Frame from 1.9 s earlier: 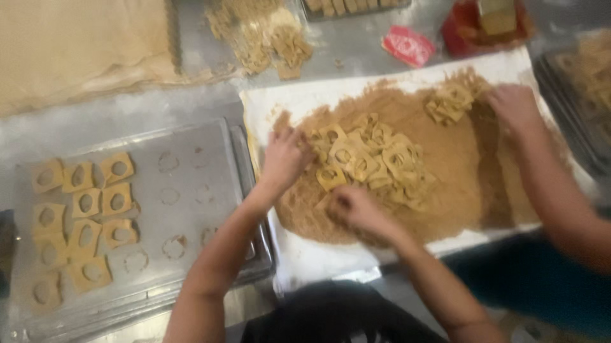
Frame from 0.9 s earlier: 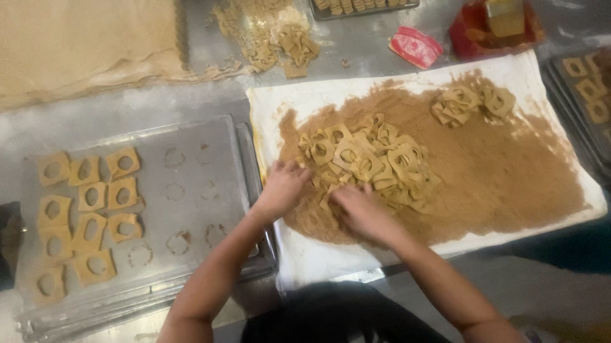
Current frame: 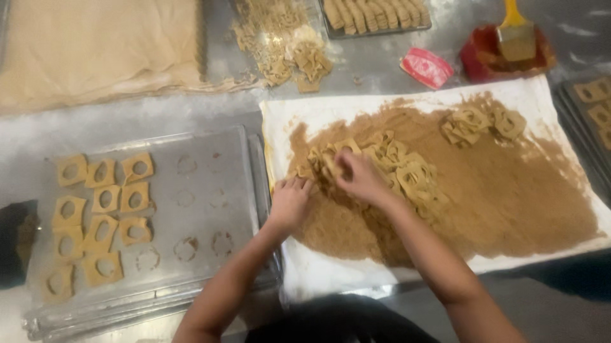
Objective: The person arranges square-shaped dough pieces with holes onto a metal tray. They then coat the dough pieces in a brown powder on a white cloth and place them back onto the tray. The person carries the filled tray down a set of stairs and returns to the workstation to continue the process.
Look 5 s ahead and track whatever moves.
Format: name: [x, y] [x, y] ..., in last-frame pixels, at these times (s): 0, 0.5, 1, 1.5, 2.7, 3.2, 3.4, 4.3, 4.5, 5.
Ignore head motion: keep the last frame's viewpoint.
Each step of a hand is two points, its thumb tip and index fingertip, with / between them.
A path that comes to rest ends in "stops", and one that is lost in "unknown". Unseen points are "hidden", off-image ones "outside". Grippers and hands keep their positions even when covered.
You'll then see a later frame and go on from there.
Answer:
bunch of square dough pieces: hidden hidden hidden hidden hidden [328, 186] [324, 183] [353, 169] [340, 177] [326, 193]
left hand: [311, 198]/[312, 180] [301, 148]/[300, 138] [318, 157]/[319, 146] [323, 197]/[325, 185] [299, 184]/[311, 172] [300, 188]/[299, 170] [308, 207]/[311, 185] [295, 177]/[293, 169] [291, 174]/[291, 169] [276, 198]/[284, 188]
right hand: [339, 179]/[337, 172] [348, 178]/[348, 164] [339, 189]/[332, 175] [347, 168]/[351, 161] [336, 198]/[331, 189] [323, 192]/[327, 174] [324, 191]/[328, 174] [349, 181]/[351, 168] [345, 185]/[338, 182] [335, 203]/[323, 175]

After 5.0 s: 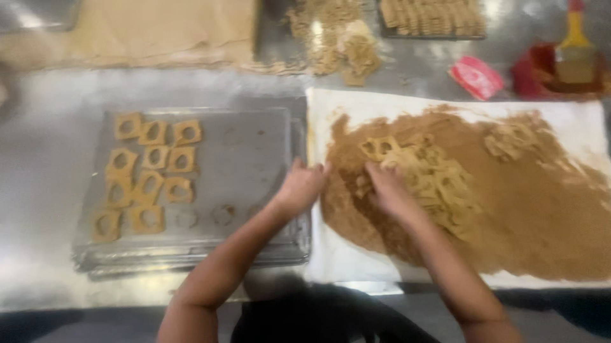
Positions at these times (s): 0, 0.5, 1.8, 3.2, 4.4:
bunch of square dough pieces: hidden [226, 137] [211, 151] [190, 219] [180, 217]
bunch of square dough pieces: [364, 183] [259, 136] [250, 142] [246, 157] hidden
left hand: [314, 180]/[323, 172] [222, 131]/[226, 124] [208, 151]/[209, 145] [184, 218]/[181, 207] [176, 223]/[182, 210]
right hand: [370, 193]/[364, 164] [270, 136]/[259, 120] [259, 136]/[256, 127] [251, 151]/[252, 148] [227, 129]/[224, 126]

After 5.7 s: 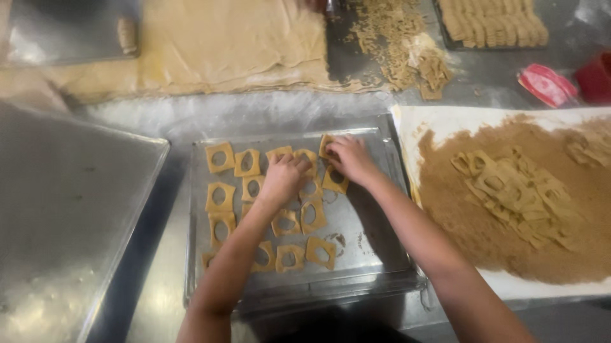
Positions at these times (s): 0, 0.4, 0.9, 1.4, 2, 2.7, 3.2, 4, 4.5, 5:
left hand: [307, 179]/[308, 167] [314, 172]/[310, 158] [311, 142]/[309, 140] [315, 214]/[318, 201] [437, 180]/[449, 166] [507, 162]/[497, 154] [485, 211]/[485, 199] [488, 206]/[480, 204] [491, 223]/[489, 199] [475, 153]/[472, 136]
right hand: [332, 162]/[329, 150] [335, 173]/[331, 163] [336, 172]/[333, 161] [340, 217]/[337, 206] [508, 175]/[517, 155] [535, 183]/[535, 171] [516, 219]/[521, 199] [534, 225]/[530, 223] [516, 210]/[511, 190] [528, 208]/[523, 206]

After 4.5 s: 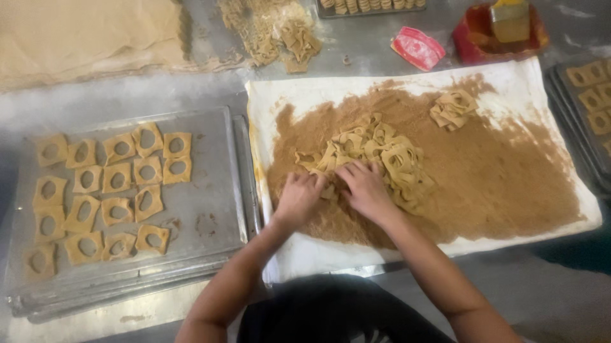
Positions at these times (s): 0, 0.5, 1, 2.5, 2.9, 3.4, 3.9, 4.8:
bunch of square dough pieces: hidden hidden hidden [329, 156] [320, 159] [320, 155] [321, 158] [199, 233]
bunch of square dough pieces: hidden hidden hidden [378, 145] [358, 158] [357, 171] [343, 193] [229, 146]
left hand: [321, 207]/[320, 183] [301, 135]/[299, 117] [302, 144]/[303, 131] [326, 164]/[333, 144] [318, 174]/[327, 155] [315, 166]/[327, 158] [311, 164]/[328, 154] [191, 234]/[190, 217]
right hand: [343, 192]/[334, 172] [346, 191]/[340, 188] [341, 172]/[339, 172] [373, 156]/[372, 149] [361, 168]/[357, 157] [353, 189]/[351, 173] [344, 205]/[341, 190] [240, 134]/[229, 125]

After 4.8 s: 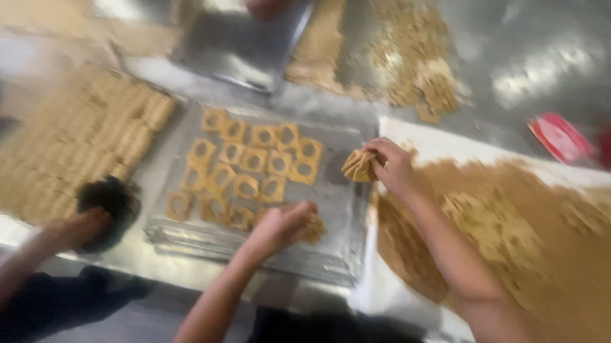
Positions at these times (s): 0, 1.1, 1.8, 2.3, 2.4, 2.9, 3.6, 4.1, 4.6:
dark green pot holder cloth: [110, 208] [110, 208] [110, 208] [110, 208] [110, 208] [110, 208] [110, 208] [170, 105] [172, 135]
bunch of square dough pieces: [311, 229] [291, 218] [281, 230] [281, 221] [281, 221] [282, 220] [266, 212] hidden hidden
bunch of square dough pieces: [360, 166] [338, 165] [323, 190] [318, 172] [312, 156] [305, 141] [309, 210] [309, 226] [311, 218]
left hand: [305, 226]/[311, 212] [286, 220]/[291, 212] [281, 221]/[285, 212] [274, 207]/[279, 203] [275, 209]/[278, 205] [278, 209]/[276, 206] [258, 202]/[259, 200] [175, 114]/[175, 102] [160, 123]/[162, 124]
right hand: [374, 160]/[369, 149] [343, 153]/[343, 146] [325, 184]/[323, 177] [316, 167]/[314, 160] [313, 155]/[311, 151] [303, 145]/[303, 144] [307, 210]/[311, 201] [309, 227]/[311, 225] [311, 220]/[312, 214]

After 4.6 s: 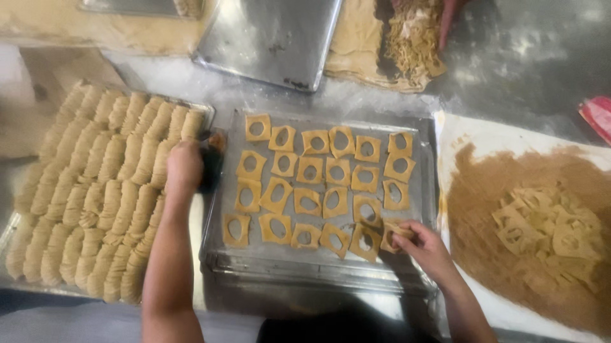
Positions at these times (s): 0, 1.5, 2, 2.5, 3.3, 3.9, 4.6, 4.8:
metal baking tray: [321, 191] [317, 191] [310, 196] [294, 257] [347, 329] outside outside outside
dark green pot holder cloth: [210, 160] [221, 196] [211, 208] [196, 299] outside outside outside outside
bunch of square dough pieces: [395, 234] [406, 244] [411, 245] [405, 251] outside outside outside hidden
left hand: [194, 149]/[194, 149] [218, 195]/[199, 195] [205, 202]/[201, 206] [189, 277]/[188, 266] outside outside outside outside
right hand: [398, 237]/[394, 229] [406, 246]/[404, 237] [412, 249]/[408, 241] [407, 257]/[402, 247] outside outside outside outside

